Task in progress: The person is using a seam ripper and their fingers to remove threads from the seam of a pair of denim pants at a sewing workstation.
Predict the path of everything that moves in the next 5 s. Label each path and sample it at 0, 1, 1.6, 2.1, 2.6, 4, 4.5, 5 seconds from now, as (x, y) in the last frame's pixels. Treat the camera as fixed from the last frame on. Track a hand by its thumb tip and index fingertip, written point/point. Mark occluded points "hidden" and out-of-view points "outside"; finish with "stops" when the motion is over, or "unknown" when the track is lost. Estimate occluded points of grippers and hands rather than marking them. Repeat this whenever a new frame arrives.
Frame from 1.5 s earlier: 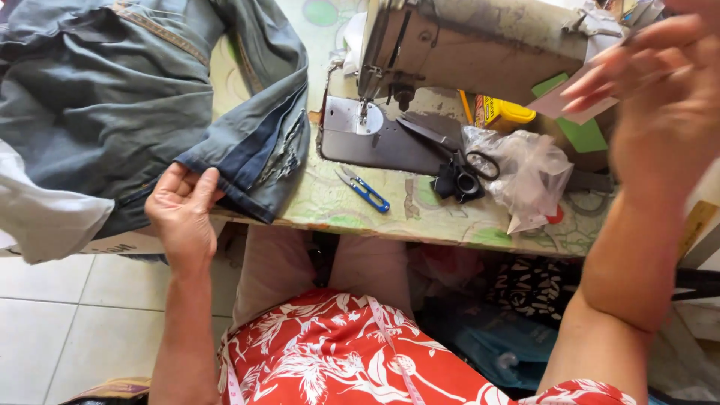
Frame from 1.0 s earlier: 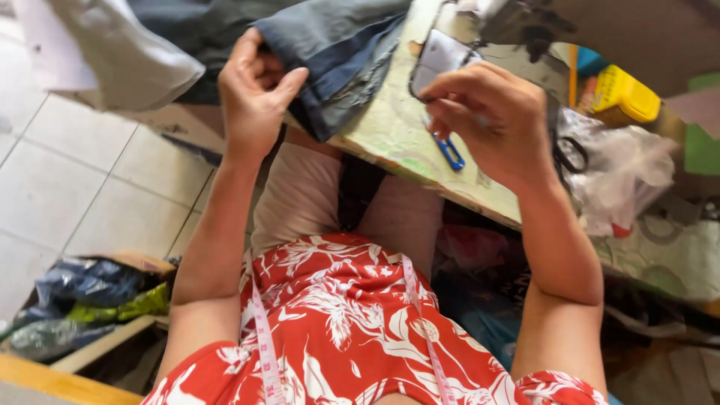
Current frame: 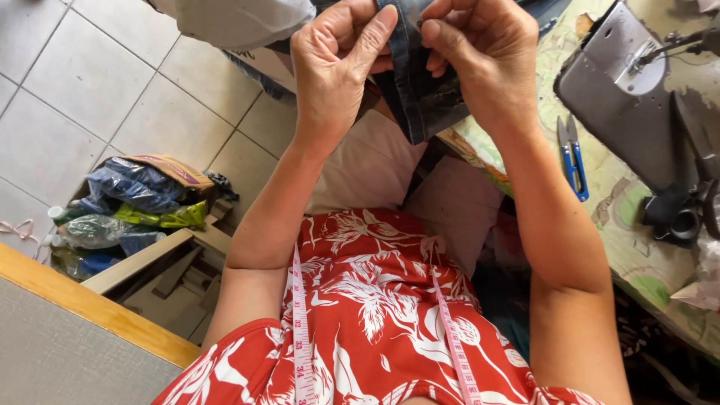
blue denim pants: (414, 62) (406, 70) (412, 80) (414, 87) (416, 93) (421, 93) (439, 90) (429, 91)
small metal seam ripper: (421, 23) (403, 23) hidden hidden hidden hidden hidden hidden
left hand: (391, 15)/(390, 39) (375, 8)/(380, 37) (378, 19)/(379, 32) (374, 27)/(369, 19) (374, 32)/(369, 39) (391, 34)/(396, 46) (408, 54)/(402, 38) (385, 49)/(399, 55)
right hand: (423, 23)/(432, 19) (409, 21)/(417, 29) (414, 25)/(421, 48) (420, 33)/(424, 57) (419, 46)/(441, 78) (421, 55)/(436, 81) unknown

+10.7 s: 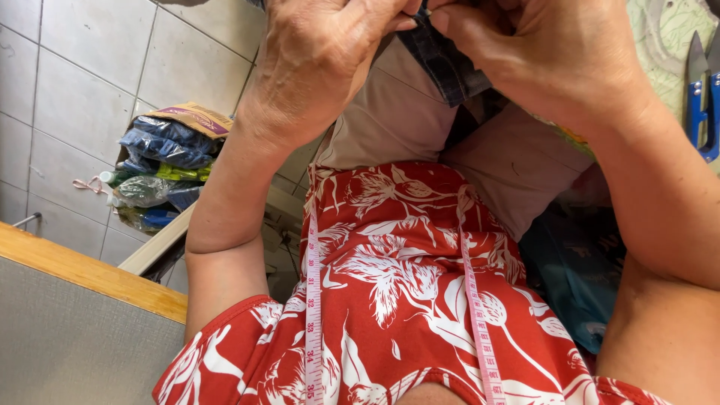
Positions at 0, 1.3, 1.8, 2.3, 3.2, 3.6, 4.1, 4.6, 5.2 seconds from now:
blue denim pants: (439, 54) (477, 46) (482, 48) (461, 62) (630, 101) (602, 114) (588, 107) (561, 129) (512, 134)
left hand: (407, 7)/outside (416, 56)/(419, 66) (409, 48)/(407, 72) (366, 54)/(367, 84) (544, 67)/(567, 90) (539, 140)/(571, 140) (530, 119)/(544, 124) (505, 169)/(504, 170) (459, 171)/(479, 155)

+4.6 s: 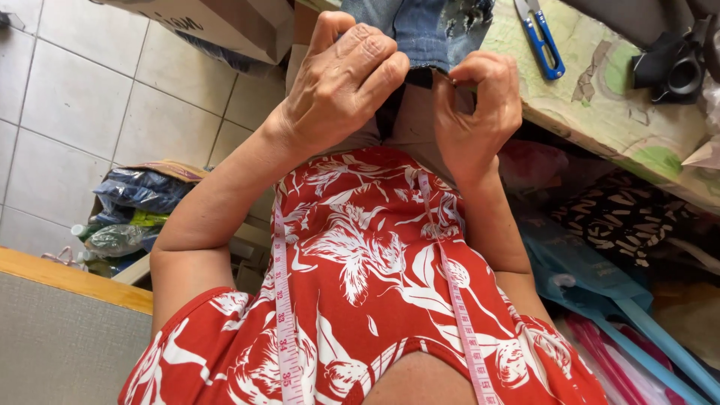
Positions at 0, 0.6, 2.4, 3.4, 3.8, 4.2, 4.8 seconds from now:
blue denim pants: (425, 28) (396, 39) (344, 37) (335, 23) (325, 27) (321, 8) (346, 1)
left hand: (392, 54)/(398, 65) (362, 61)/(378, 56) (316, 45)/(295, 20) (278, 18)/(270, 17) (315, 36)/(306, 18) (309, 43)/(322, 27) (320, 52)/(304, 25)
right hand: (450, 65)/(453, 79) (416, 93)/(414, 76) unknown

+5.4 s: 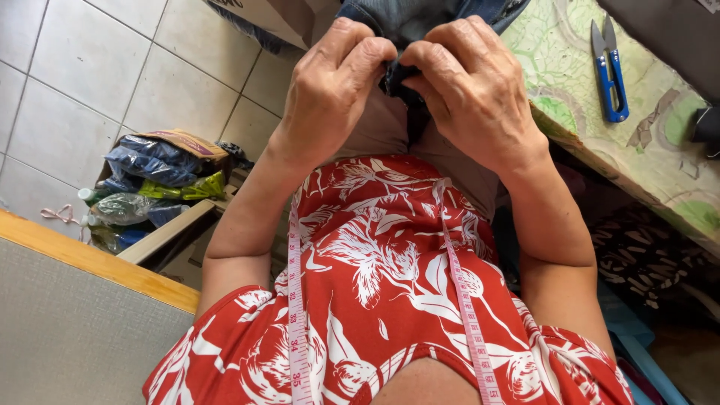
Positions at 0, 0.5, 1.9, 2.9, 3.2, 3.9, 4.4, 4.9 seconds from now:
blue denim pants: (411, 20) (423, 32) (402, 25) (411, 24) (424, 24) (422, 41) (427, 58) (418, 61)
left hand: (380, 48)/(391, 46) (372, 40)/(377, 46) (390, 54)/(397, 65) (390, 49)/(396, 65) (388, 33)/(393, 49) (410, 70)/(414, 84) (395, 77)/(397, 94) (370, 89)/(388, 85)
right hand: (406, 59)/(413, 54) (434, 81)/(431, 94) (430, 77)/(431, 55) (418, 65)/(432, 68) (425, 62)/(435, 66) (438, 80)/(430, 84) (442, 86)/(451, 86) (430, 80)/(457, 74)

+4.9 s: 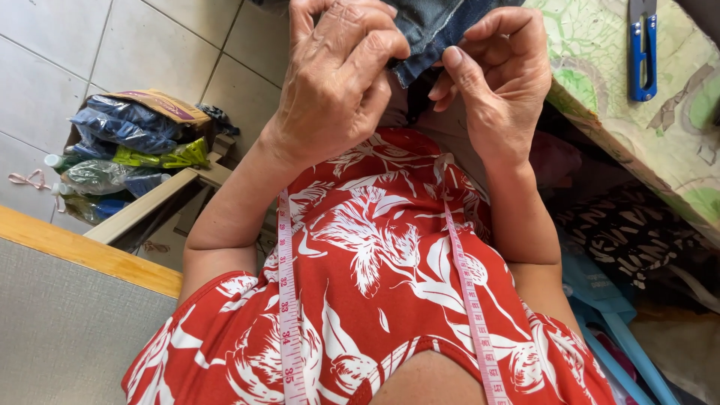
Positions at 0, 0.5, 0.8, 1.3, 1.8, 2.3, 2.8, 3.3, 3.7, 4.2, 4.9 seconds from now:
blue denim pants: (436, 25) (431, 25) (439, 21) (444, 14) (421, 17) outside outside outside outside outside outside
left hand: (378, 57)/(401, 54) (404, 39)/(392, 52) (402, 39)/(391, 52) (425, 56)/(412, 40) (392, 13)/outside (429, 4)/outside outside (403, 21)/outside outside outside (402, 3)/outside
right hand: (448, 48)/(480, 42) (439, 48)/(469, 40) (466, 41)/(493, 36) (484, 26)/(511, 29) (458, 27)/(448, 20) (448, 27)/(449, 15) outside outside outside outside/(489, 14) (437, 18)/(457, 41)

